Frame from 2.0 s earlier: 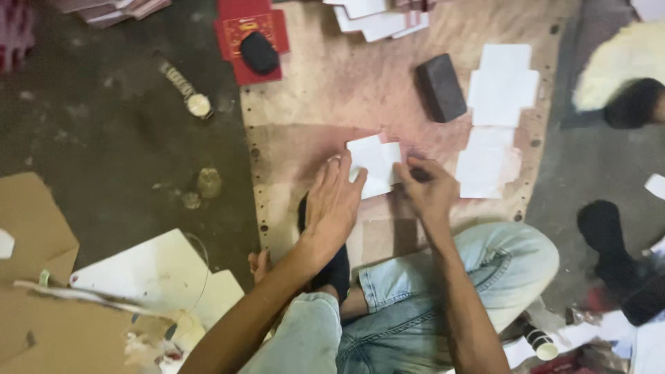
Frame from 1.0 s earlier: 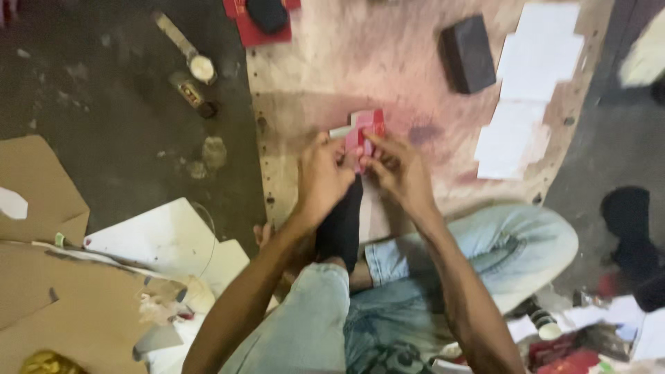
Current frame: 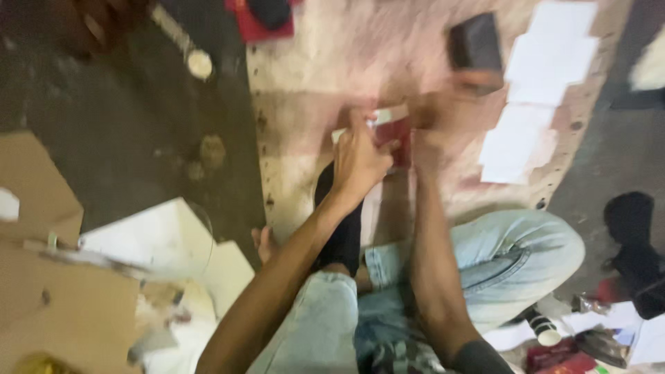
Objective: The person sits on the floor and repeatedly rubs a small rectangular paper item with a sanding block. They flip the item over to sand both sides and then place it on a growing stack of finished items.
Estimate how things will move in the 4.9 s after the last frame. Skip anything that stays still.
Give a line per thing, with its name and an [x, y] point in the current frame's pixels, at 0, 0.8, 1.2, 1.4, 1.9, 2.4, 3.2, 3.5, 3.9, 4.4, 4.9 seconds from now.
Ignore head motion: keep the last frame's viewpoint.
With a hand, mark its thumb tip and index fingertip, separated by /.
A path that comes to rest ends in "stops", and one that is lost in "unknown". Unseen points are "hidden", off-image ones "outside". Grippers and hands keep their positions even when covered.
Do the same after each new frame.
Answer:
red and white bundle of box blanks: [380, 135] [383, 138] [358, 135] [373, 135] [375, 137] [379, 135] [368, 135] [370, 134] [371, 140] [401, 151] [362, 183]
dark sanding block: [476, 50] [476, 50] [476, 50] [476, 50] [476, 50] [466, 67] [406, 128] [410, 124] [409, 103] [479, 58] [479, 58]
left hand: [392, 140]/[368, 112] [397, 141]/[372, 114] [366, 179]/[390, 147] [378, 204]/[394, 155] [386, 199]/[400, 147] [386, 198]/[392, 151] [381, 194]/[384, 155] [376, 191]/[376, 152] [379, 176]/[366, 138] [386, 165]/[394, 123] [323, 210]/[336, 183]
right hand: [473, 90]/[480, 71] [467, 101]/[443, 111] [381, 160]/[393, 149] [390, 158]/[403, 141] [492, 133]/[496, 123] [450, 74]/[481, 48] [410, 131]/[436, 106] [408, 123]/[433, 95] [402, 122]/[422, 91] [407, 157]/[405, 140] [373, 204]/[395, 137]

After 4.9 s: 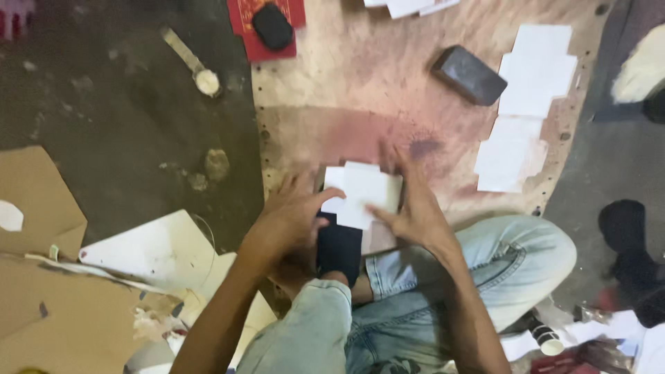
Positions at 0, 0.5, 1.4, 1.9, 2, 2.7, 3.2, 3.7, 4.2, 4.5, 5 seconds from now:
red and white bundle of box blanks: [362, 194] [358, 192] [366, 156] [362, 153] [366, 157] [366, 156] [378, 154] [383, 156] [374, 154] stops
dark sanding block: [470, 76] [470, 76] [470, 76] [470, 76] [470, 76] [470, 76] [470, 76] [470, 76] [470, 76] [470, 76] [441, 124]
left hand: [324, 220]/[336, 195] [323, 213]/[347, 185] [375, 168]/[362, 154] [362, 165]/[354, 157] [376, 169]/[362, 162] [387, 162]/[374, 157] [386, 156]/[371, 150] [383, 161]/[369, 146] [377, 213]/[388, 164] [379, 208]/[384, 165] [381, 204]/[386, 165]
right hand: [373, 214]/[393, 149] [372, 222]/[393, 152] [371, 178]/[371, 170] [366, 183]/[369, 155] [382, 177]/[381, 148] [402, 92]/[413, 68] [468, 148]/[473, 138] [398, 159]/[402, 157] [488, 160]/[504, 141] [440, 118]/[456, 108] [430, 119]/[462, 99]

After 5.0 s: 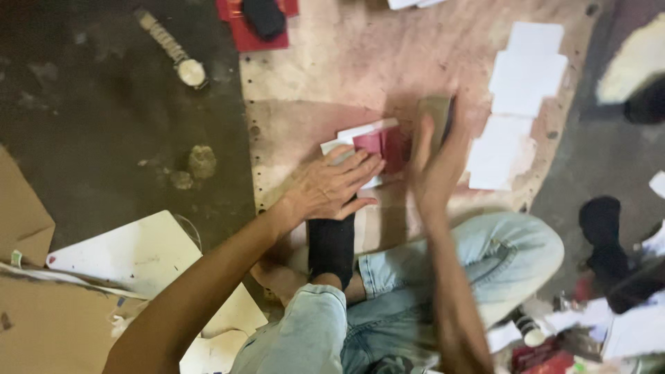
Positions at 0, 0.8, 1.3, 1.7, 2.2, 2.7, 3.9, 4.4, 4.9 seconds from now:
red and white bundle of box blanks: [366, 149] [368, 151] [368, 149] [357, 152] [356, 153] [369, 149] outside outside outside
dark sanding block: [435, 123] [441, 99] [435, 127] [396, 140] [389, 125] [444, 71] stops
left hand: [373, 202]/[378, 162] [370, 197]/[374, 161] [371, 194]/[374, 161] [365, 197]/[364, 165] [360, 182]/[353, 157] [383, 149]/[361, 112] outside outside [276, 40]/outside
right hand: [424, 117]/[457, 98] [427, 123]/[431, 96] [426, 120]/[453, 104] [393, 133]/[420, 118] [381, 129]/[401, 100] [475, 117]/[460, 115] outside outside outside

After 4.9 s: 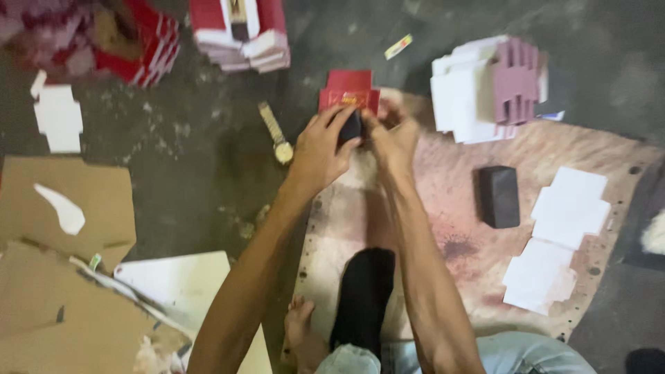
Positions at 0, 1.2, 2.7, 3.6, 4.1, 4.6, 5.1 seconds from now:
red and white bundle of box blanks: [349, 102] [422, 259] [403, 239] [401, 245] [408, 247] stops
small black rounded case: [349, 125] [314, 121] stops
left hand: [358, 145]/[352, 106] [395, 263]/[410, 242] [389, 282]/[393, 249] [401, 286]/[427, 269] [405, 291]/[430, 263] [401, 285]/[425, 265] [410, 330]/[428, 288]
right hand: [365, 113]/[383, 98] [429, 264]/[461, 241] [422, 264]/[430, 256] [418, 264]/[425, 238] [496, 270]/[524, 254] [505, 230]/[520, 221] [494, 255]/[494, 245]

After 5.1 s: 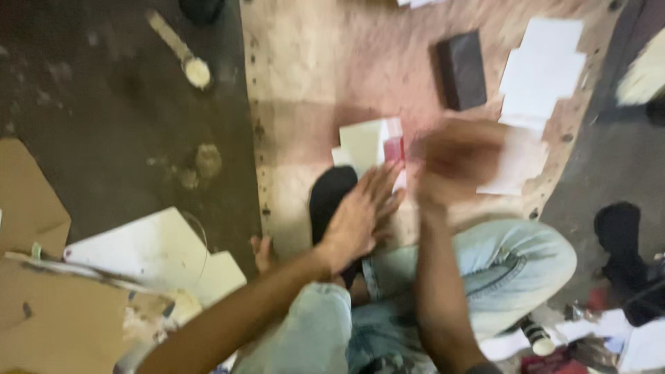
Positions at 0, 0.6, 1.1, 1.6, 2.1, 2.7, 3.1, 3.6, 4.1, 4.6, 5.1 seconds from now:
red and white bundle of box blanks: [371, 152] [371, 148] [378, 149] [377, 152] [376, 151] [379, 148] [374, 153] [358, 177] [384, 172] [353, 185] [386, 154]
dark sanding block: [461, 71] [461, 71] [461, 71] [459, 67] [423, 137] [428, 128] [426, 90] [464, 63] stops
left hand: [384, 237]/[397, 192] [390, 212]/[388, 167] [393, 191]/[410, 129] [393, 192]/[406, 132] [377, 196]/[358, 130] [381, 196]/[349, 123] [375, 186]/[359, 143] [349, 178]/[345, 172] [356, 178]/[355, 146] [324, 213]/[348, 189] [360, 191]/[372, 158]
right hand: [450, 129]/[449, 119] [402, 148]/[406, 137] [395, 186]/[405, 168] [437, 84]/[488, 53] [413, 129]/[436, 106] [410, 135]/[435, 111] [416, 126]/[424, 94] [368, 192]/[367, 159] [422, 174]/[456, 145] [377, 222]/[375, 160] [411, 163]/[417, 159]

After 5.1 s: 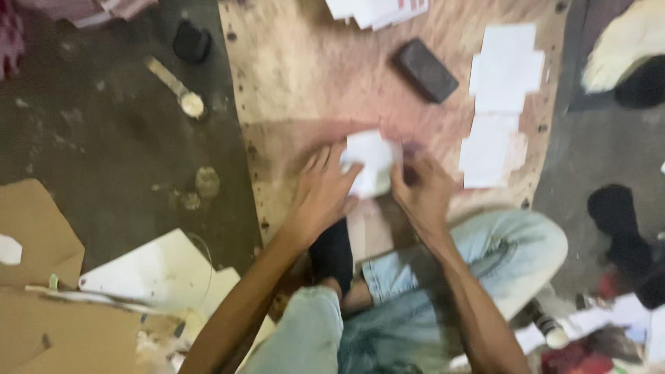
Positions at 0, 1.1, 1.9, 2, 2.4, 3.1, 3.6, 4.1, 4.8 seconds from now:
red and white bundle of box blanks: [370, 163] [346, 162] [353, 157] [366, 162] [369, 157] [371, 160] [357, 158] stops
dark sanding block: [426, 71] [426, 71] [426, 71] [426, 71] [426, 71] [426, 71] [426, 71] [426, 71] [392, 142]
left hand: [350, 200]/[357, 168] [341, 174]/[337, 165] [375, 170]/[356, 146] [376, 169]/[355, 145] [381, 166]/[358, 139] [381, 166]/[360, 141] [373, 225]/[381, 173] [375, 219]/[377, 172] [372, 213]/[370, 173]
right hand: [394, 169]/[399, 165] [353, 188]/[352, 162] [373, 107]/[380, 81] [447, 82]/[472, 56] [515, 153]/[532, 136] [385, 164]/[386, 165] [389, 176]/[404, 158] [417, 133]/[432, 125] [394, 136]/[415, 113]

